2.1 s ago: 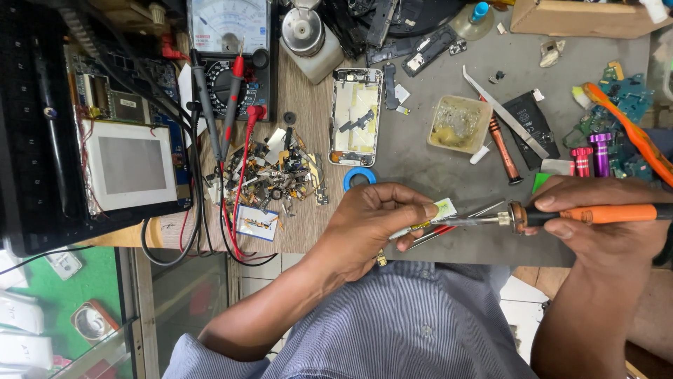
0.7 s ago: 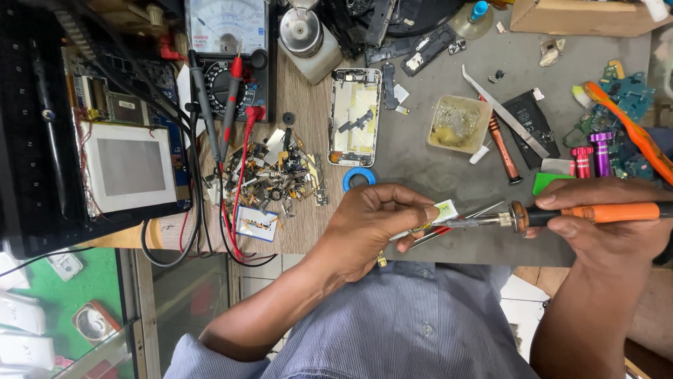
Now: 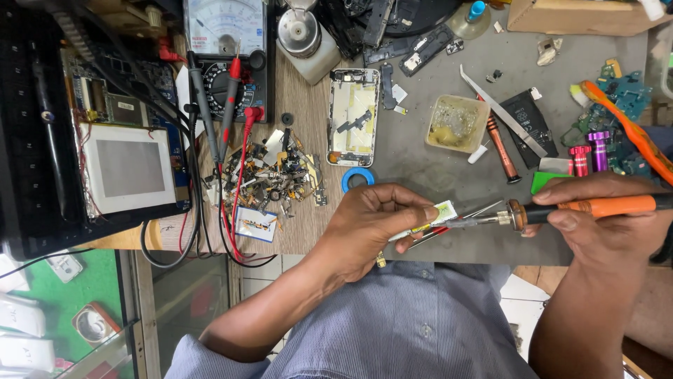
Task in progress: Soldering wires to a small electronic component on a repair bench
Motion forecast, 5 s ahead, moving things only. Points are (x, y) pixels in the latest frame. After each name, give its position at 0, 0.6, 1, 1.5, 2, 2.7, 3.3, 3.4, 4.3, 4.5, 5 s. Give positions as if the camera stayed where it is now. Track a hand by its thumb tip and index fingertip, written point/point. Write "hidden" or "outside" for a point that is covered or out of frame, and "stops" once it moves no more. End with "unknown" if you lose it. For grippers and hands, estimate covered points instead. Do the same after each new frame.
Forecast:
orange-handled soldering iron: (555, 212) (559, 214) (556, 216) (556, 214) (553, 216) (580, 226) (651, 177) (618, 185) (576, 227) (581, 259) (586, 272)
small phone circuit board with green-white sticker: (422, 222) (421, 222) (420, 221) (420, 220) (419, 219) (422, 227) (433, 235) (440, 236) (467, 255) (466, 270) (468, 275)
left hand: (433, 212)/(434, 214) (431, 211)/(432, 213) (431, 211)/(432, 213) (432, 209)/(432, 213) (430, 210)/(429, 212) (434, 217)/(430, 217) (446, 228)/(444, 225) (452, 231)/(451, 225) (488, 268)/(478, 229) (499, 281)/(482, 254) (500, 276)/(485, 267)
right hand: (551, 219)/(548, 192) (555, 219)/(554, 194) (551, 220)/(553, 197) (549, 218)/(548, 195) (539, 225)/(547, 197) (568, 230)/(568, 204) (605, 238)/(649, 202) (532, 254)/(622, 209) (510, 265)/(569, 242) (514, 284)/(573, 269) (510, 290)/(583, 288)

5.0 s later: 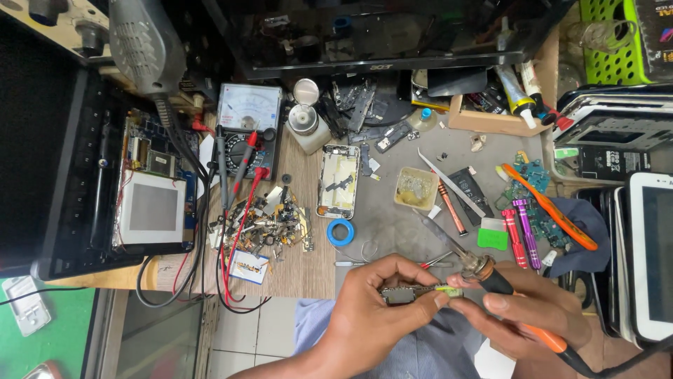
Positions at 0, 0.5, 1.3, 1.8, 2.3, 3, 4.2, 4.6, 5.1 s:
orange-handled soldering iron: (497, 284) (506, 285) (498, 287) (491, 273) (491, 271) (490, 274) (485, 262) (477, 256) (475, 256)
small phone circuit board with green-white sticker: (420, 293) (423, 296) (417, 297) (411, 293) (412, 293) (413, 299) (378, 257) stops
left hand: (443, 293)/(433, 287) (444, 300)/(437, 291) (438, 296)/(428, 294) (432, 295)/(424, 291) (433, 295)/(426, 293) (439, 299)/(434, 292) (388, 256)/(388, 251) stops
right hand: (453, 308)/(490, 290) (459, 318)/(502, 295) (454, 319)/(494, 297) (456, 301)/(489, 277) (454, 301)/(493, 277) (454, 299)/(493, 281) (493, 257)/(484, 253) (485, 254)/(473, 246) (484, 251)/(470, 245)

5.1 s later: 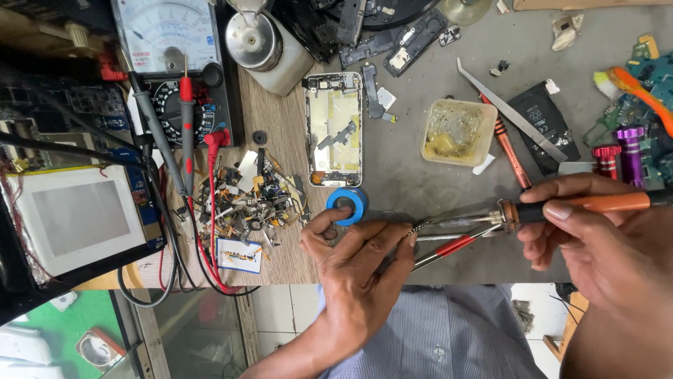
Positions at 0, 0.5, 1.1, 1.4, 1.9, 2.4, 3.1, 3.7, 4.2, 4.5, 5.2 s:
orange-handled soldering iron: (536, 212) (536, 209) (537, 213) (571, 220) (567, 134) (552, 129) (617, 198) (582, 195) (583, 196) (579, 193) (589, 200)
right hand: (551, 205)/(529, 196) (552, 197)/(529, 194) (558, 198)/(534, 197) (599, 205)/(571, 200) (592, 97)/(581, 119) (563, 97)/(558, 118) (659, 176)/(634, 191) (613, 171)/(593, 190) (613, 175)/(596, 193) (610, 172)/(595, 186) (620, 183)/(601, 197)

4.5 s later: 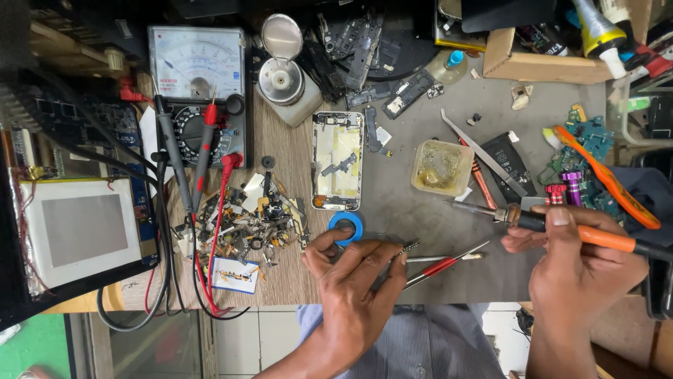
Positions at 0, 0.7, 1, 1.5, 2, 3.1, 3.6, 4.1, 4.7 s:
orange-handled soldering iron: (536, 222) (544, 228) (534, 224) (537, 240) (519, 244) (510, 245) (515, 247) (523, 251) (509, 256)
small phone circuit board with green-white sticker: (392, 260) (392, 259) (391, 258) (390, 258) (388, 261) (388, 259) (381, 260) (382, 269) (388, 301)
left hand: (399, 255)/(401, 254) (398, 255)/(401, 254) (399, 255)/(401, 255) (397, 255)/(400, 254) (395, 256)/(398, 255) (395, 255)/(397, 254) (394, 255)/(393, 252) (395, 267)/(390, 267) (401, 299)/(401, 293)
right hand: (558, 206)/(547, 217) (565, 215)/(552, 226) (554, 210)/(543, 221) (555, 222)/(541, 232) (536, 229)/(525, 233) (525, 228)/(513, 229) (530, 232)/(519, 234) (535, 238)/(526, 236) (524, 242)/(518, 245)

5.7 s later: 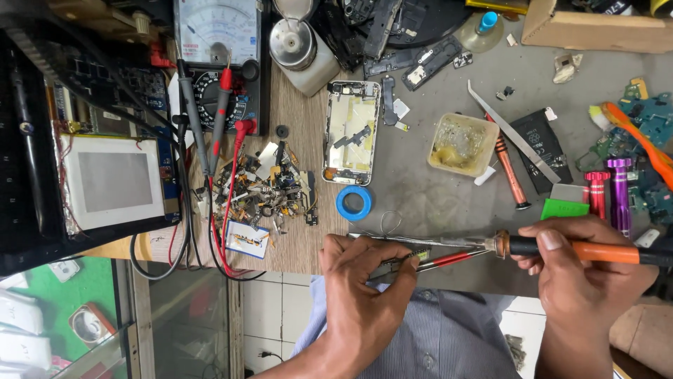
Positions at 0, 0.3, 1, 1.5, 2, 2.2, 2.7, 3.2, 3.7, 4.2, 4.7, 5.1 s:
left hand: (414, 262)/(415, 255) (413, 258)/(414, 251) (416, 257)/(416, 253) (416, 257)/(416, 250) (417, 257)/(416, 252) (417, 257)/(416, 251) (416, 256)/(415, 251) (412, 258)/(412, 252) (413, 255)/(414, 251) (419, 253)/(420, 249) (421, 249)/(425, 245) (423, 248)/(425, 246)
right hand: (544, 230)/(535, 227) (542, 231)/(532, 229) (545, 233)/(538, 231) (551, 234)/(541, 236) (550, 233)/(543, 234) (551, 233)/(542, 236) (547, 232)/(538, 235) (563, 237)/(550, 234) (552, 235)/(544, 235) (553, 232)/(545, 234) (548, 227)/(538, 230) (543, 225)/(535, 225)

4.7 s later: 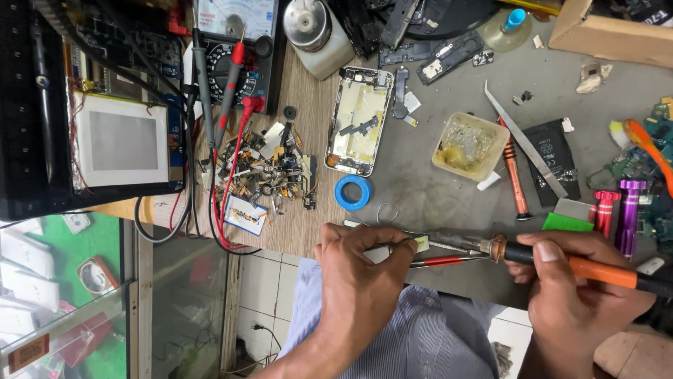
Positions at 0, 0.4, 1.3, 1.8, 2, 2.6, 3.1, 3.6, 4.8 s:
orange-handled soldering iron: (524, 255) (519, 252) (518, 253) (538, 256) (550, 248) (557, 264) (524, 244) (540, 259) (550, 255)
small phone circuit board with green-white sticker: (392, 249) (392, 250) (393, 250) (367, 259) (342, 256) (369, 265) (381, 238) (384, 232) (348, 217)
left hand: (411, 246)/(415, 243) (413, 246)/(416, 244) (413, 247)/(415, 246) (386, 259)/(385, 252) (362, 254)/(360, 247) (385, 262)/(383, 270) (393, 231)/(397, 232) (398, 229)/(399, 230) (363, 214)/(362, 212)
right hand: (543, 241)/(533, 243) (538, 239)/(531, 238) (536, 239)/(528, 238) (561, 248)/(551, 247) (579, 246)/(564, 241) (582, 268)/(563, 253) (546, 235)/(537, 233) (568, 251)/(550, 248) (574, 252)/(554, 247)

